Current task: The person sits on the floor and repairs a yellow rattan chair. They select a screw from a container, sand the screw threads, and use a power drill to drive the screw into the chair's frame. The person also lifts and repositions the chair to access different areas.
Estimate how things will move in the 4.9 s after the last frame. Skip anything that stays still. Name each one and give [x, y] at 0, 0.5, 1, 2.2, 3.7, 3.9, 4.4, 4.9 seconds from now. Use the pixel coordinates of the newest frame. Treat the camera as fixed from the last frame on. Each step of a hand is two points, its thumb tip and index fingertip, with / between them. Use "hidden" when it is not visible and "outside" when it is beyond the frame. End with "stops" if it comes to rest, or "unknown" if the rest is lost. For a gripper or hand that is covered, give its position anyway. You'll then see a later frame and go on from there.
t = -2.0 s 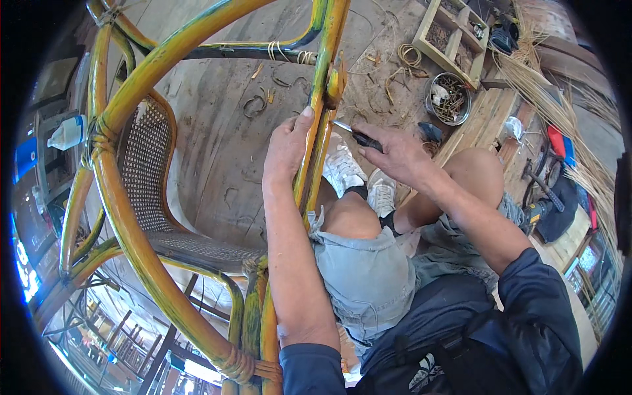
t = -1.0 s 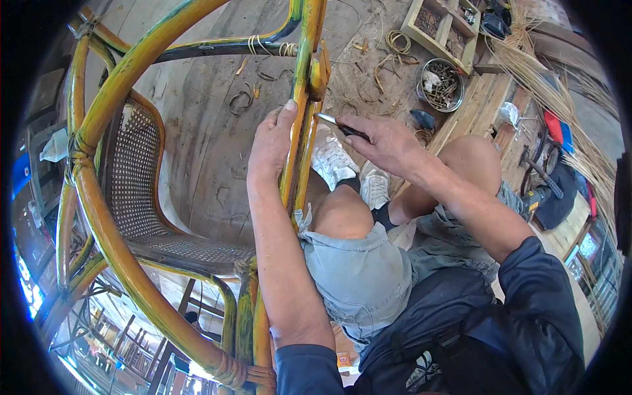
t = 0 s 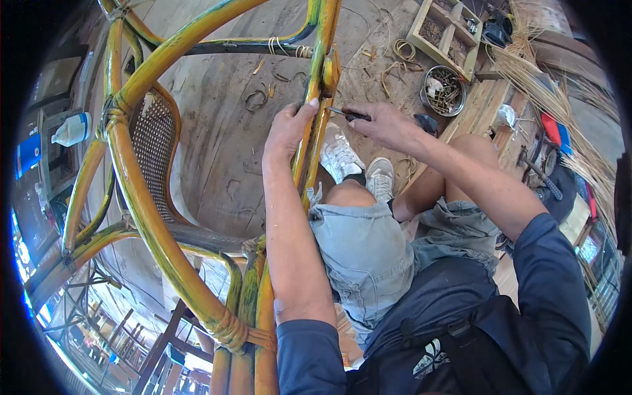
yellow rattan chair: [180, 158] [181, 159] [172, 168] [172, 174] [177, 184] stops
small black-handled knife: [351, 115] [348, 118] [333, 108] [334, 101] [333, 101] [332, 102] [331, 100] hidden
right hand: [355, 127]/[346, 111] [352, 128]/[345, 113] [352, 121]/[353, 116] [345, 112]/[345, 110] [348, 108]/[350, 106] [349, 108]/[352, 102] [342, 102]/[348, 100] [337, 103]/[336, 101]

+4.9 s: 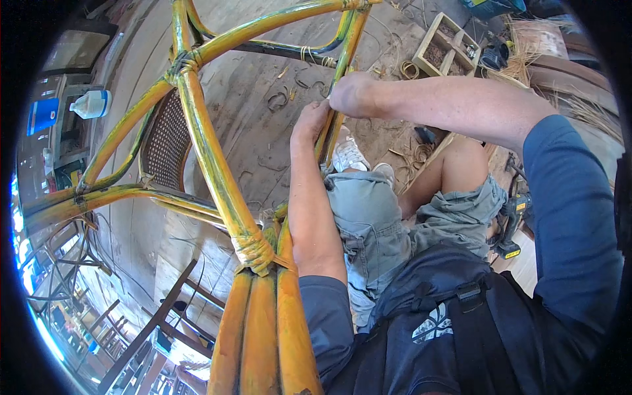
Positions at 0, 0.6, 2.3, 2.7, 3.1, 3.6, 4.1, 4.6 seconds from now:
yellow rattan chair: [205, 153] [205, 155] [206, 138] [202, 141] [214, 118] stops
black and yellow cordless drill: [512, 217] [512, 217] [512, 217] [512, 217] [512, 217] [512, 217] [546, 229] [560, 250]
left hand: [333, 100]/[332, 114] [329, 99]/[330, 112] [323, 100]/[329, 108] [325, 99]/[329, 112] [310, 96]/[301, 97] [311, 145]/[290, 137] [413, 144]/[399, 132] [427, 182]/[420, 174]
right hand: [350, 105]/[350, 103] [343, 103]/[343, 102] [343, 115]/[343, 112] [361, 107]/[362, 105] [502, 176]/[501, 169] [486, 241]/[489, 233] [500, 221]/[516, 212] [525, 244]/[544, 227]

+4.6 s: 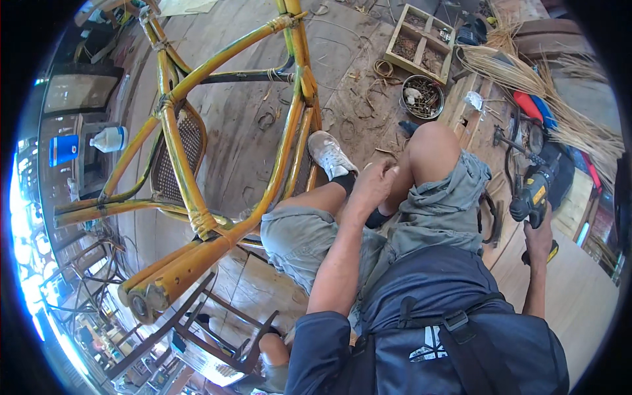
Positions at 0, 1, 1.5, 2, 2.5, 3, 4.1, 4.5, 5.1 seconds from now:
black and yellow cordless drill: [534, 202] [302, 150] [304, 137] [295, 132] [294, 133] [293, 123] [333, 93] stops
left hand: [396, 169]/[392, 163] [290, 155]/[318, 141] [290, 146]/[319, 133] [292, 142]/[320, 129] [284, 137]/[314, 127] [293, 132]/[311, 120] [261, 47]/[284, 50] [260, 48]/[283, 50] [256, 56]/[280, 56]
right hand: [531, 223]/[550, 199] [325, 196]/[341, 163] [328, 182]/[340, 154] [317, 171]/[332, 149] [313, 168]/[330, 151] [304, 141]/[318, 138] [298, 100]/[304, 102] [296, 99]/[302, 99] [296, 105]/[309, 103]

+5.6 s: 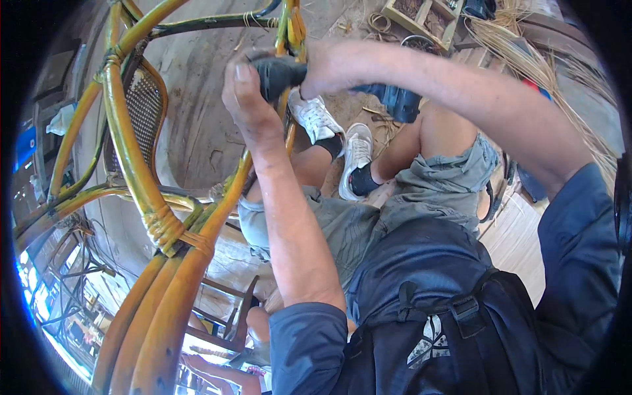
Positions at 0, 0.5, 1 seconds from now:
black and yellow cordless drill: [301, 77] [293, 101] [295, 108]
left hand: [238, 71]/[261, 53] [257, 128]/[267, 94] [267, 137]/[271, 123]
right hand: [309, 97]/[329, 89] [330, 126]/[337, 110] [332, 141]/[343, 108]

